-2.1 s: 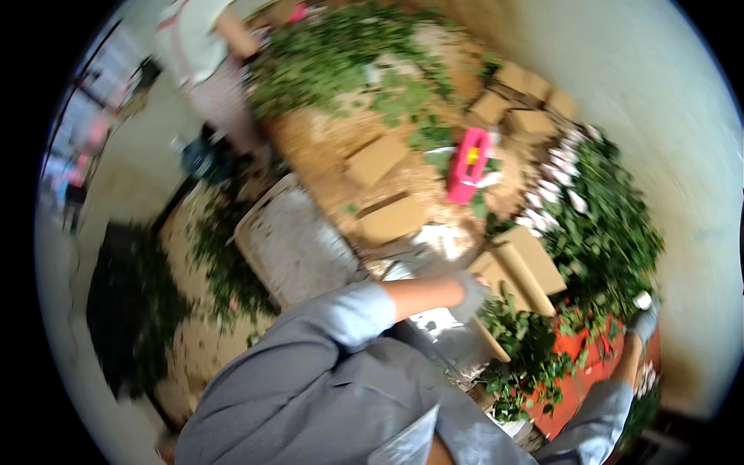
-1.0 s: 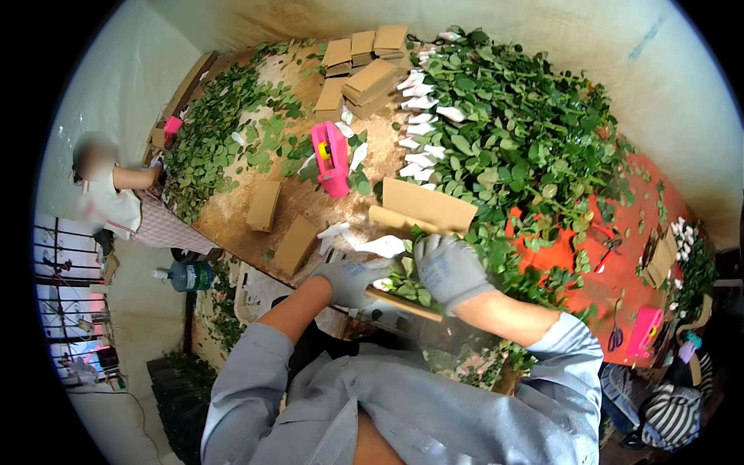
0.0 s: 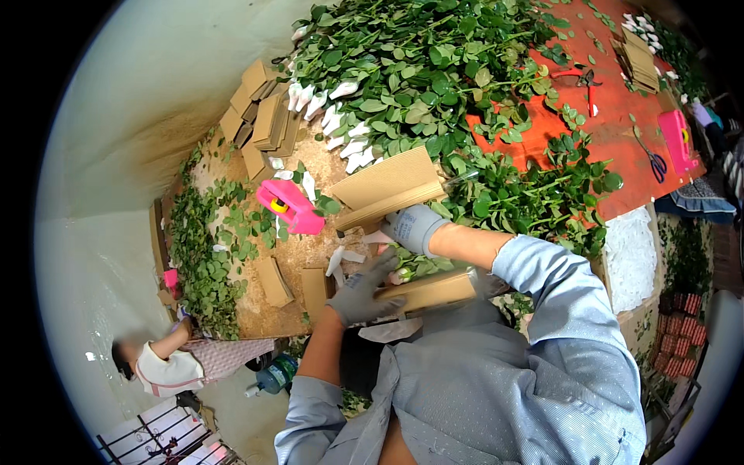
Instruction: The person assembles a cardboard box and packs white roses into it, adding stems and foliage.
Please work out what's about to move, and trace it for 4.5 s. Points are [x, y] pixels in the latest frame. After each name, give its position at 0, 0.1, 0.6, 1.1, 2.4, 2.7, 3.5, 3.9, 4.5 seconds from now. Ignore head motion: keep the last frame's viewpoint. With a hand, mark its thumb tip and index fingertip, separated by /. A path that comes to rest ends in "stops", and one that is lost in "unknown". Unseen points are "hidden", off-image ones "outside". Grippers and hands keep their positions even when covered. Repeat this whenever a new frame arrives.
pale pink rose with leafy stem: hidden hidden hidden hidden [398, 61] [376, 11] [422, 212] [432, 214] [428, 216]
white mesh bud sleeve: [377, 237] [380, 236] [381, 238] [342, 249] stops
white mesh bud sleeve: hidden hidden hidden hidden [327, 78] [304, 0] [360, 241] [372, 229] [377, 227]
left hand: [393, 292]/[393, 257] [386, 274]/[382, 242] [365, 251]/[366, 246] [398, 279]/[399, 253] [389, 272]/[398, 247] [390, 273]/[401, 248] [395, 274]/[400, 253] [394, 271]/[400, 248] [390, 269]/[397, 249]
right hand: [395, 233]/[389, 226] [398, 232]/[390, 225] [410, 228]/[400, 218] [412, 237]/[401, 228] [420, 67]/[413, 54] [397, 29]/[388, 16] [449, 208]/[433, 191] [454, 213]/[452, 202] [402, 227]/[398, 217]

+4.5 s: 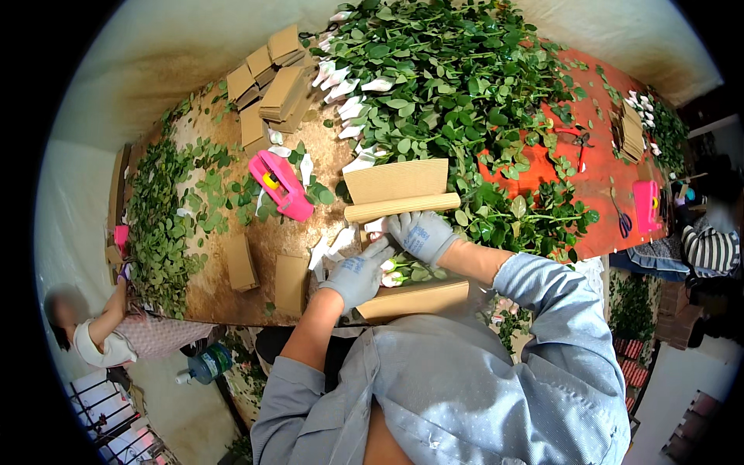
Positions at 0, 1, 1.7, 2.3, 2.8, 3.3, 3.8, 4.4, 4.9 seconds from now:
white mesh bud sleeve: [375, 226] [346, 228] [318, 213] stops
left hand: [380, 270]/[389, 251] [336, 235]/[339, 236] [392, 245]/[383, 233] [390, 245]/[378, 235] [386, 243]/[373, 232] [395, 309]/[387, 268] [403, 304]/[387, 258] [404, 317]/[392, 261] [404, 312]/[391, 258]

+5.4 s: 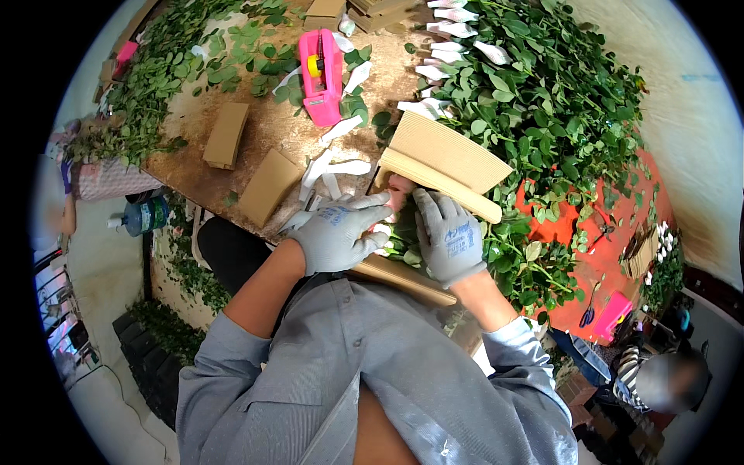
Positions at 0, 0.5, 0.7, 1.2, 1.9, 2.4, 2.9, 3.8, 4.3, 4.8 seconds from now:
left hand: [381, 237]/[384, 211] [380, 287]/[388, 255] [375, 283]/[389, 255] [382, 277]/[396, 251] [386, 262]/[388, 243] [393, 256]/[393, 238] [394, 252]/[394, 235] stops
right hand: [422, 216]/[420, 193] [402, 241]/[400, 234] [400, 237]/[398, 230] [411, 239]/[401, 222] [411, 237]/[405, 218] [413, 232]/[406, 214] [412, 232]/[407, 213] [413, 231]/[410, 212] [416, 230]/[414, 214] [420, 224]/[416, 205]

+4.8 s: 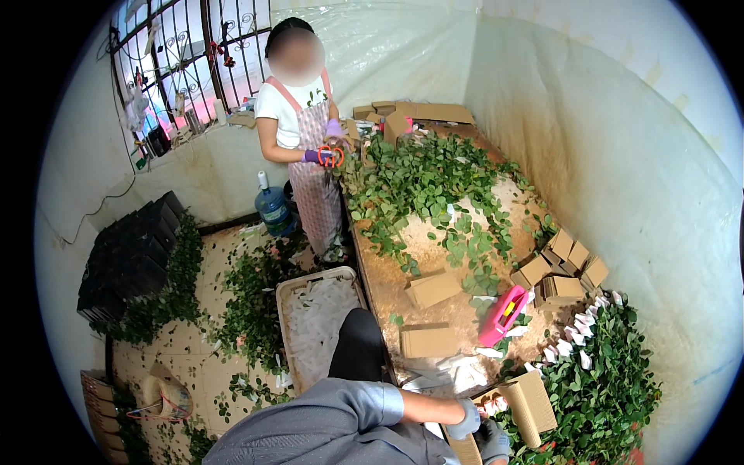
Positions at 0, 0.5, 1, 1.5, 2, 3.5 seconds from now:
left hand: [459, 436]/[460, 428] [459, 436]/[459, 428] [458, 437]/[460, 428] [461, 435]/[459, 428] [459, 436]/[458, 429] [423, 417]/[438, 393]

